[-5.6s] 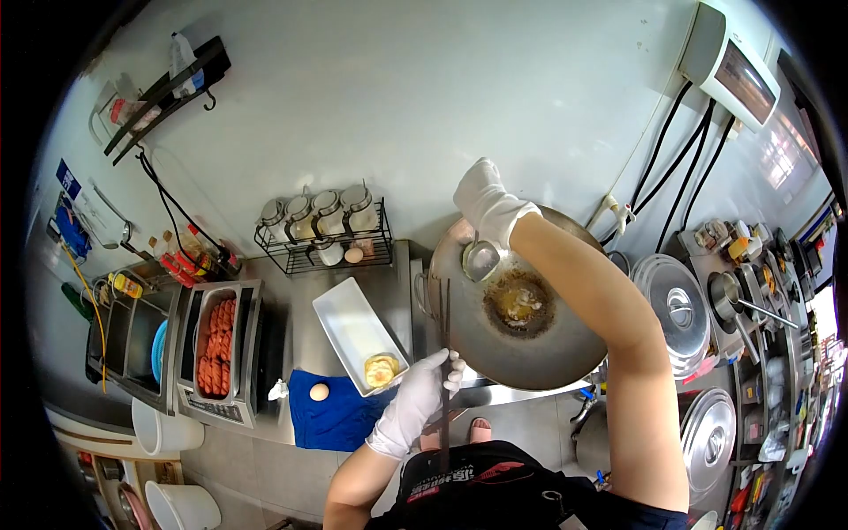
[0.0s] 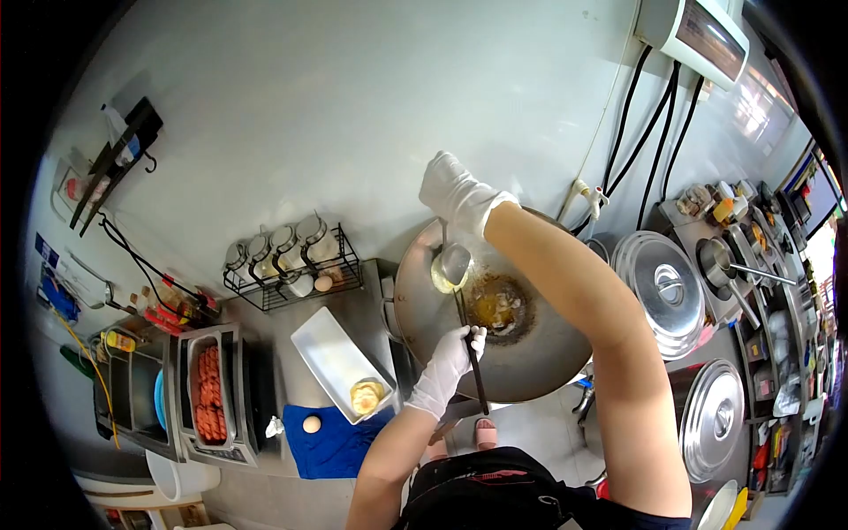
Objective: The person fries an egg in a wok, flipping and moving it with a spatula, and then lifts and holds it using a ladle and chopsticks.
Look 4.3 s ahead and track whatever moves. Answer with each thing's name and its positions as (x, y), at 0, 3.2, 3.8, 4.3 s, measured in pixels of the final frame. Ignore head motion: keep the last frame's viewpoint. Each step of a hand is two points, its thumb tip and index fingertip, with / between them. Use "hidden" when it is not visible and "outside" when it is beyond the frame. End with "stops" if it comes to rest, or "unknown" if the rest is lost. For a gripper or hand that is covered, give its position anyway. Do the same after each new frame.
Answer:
pair of long dark chopsticks: (470, 347) (465, 363) (465, 365) (471, 361)
left hand: (469, 326)/(473, 328) (462, 341)/(468, 344) (462, 345)/(468, 348) (468, 338)/(474, 341)

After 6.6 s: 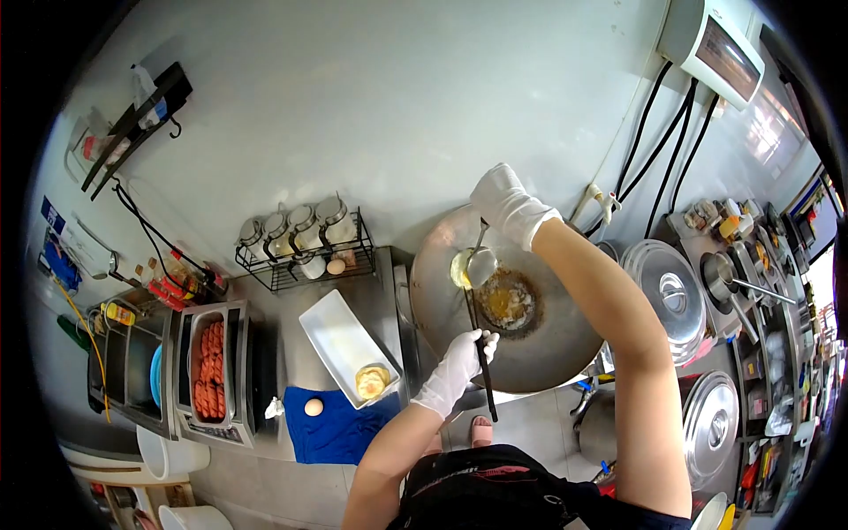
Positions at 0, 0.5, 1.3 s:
small metal ladle: (481, 261) (459, 260) (460, 228)
right hand: (494, 211)/(498, 207) (465, 200)/(463, 197) (521, 175)/(521, 172)

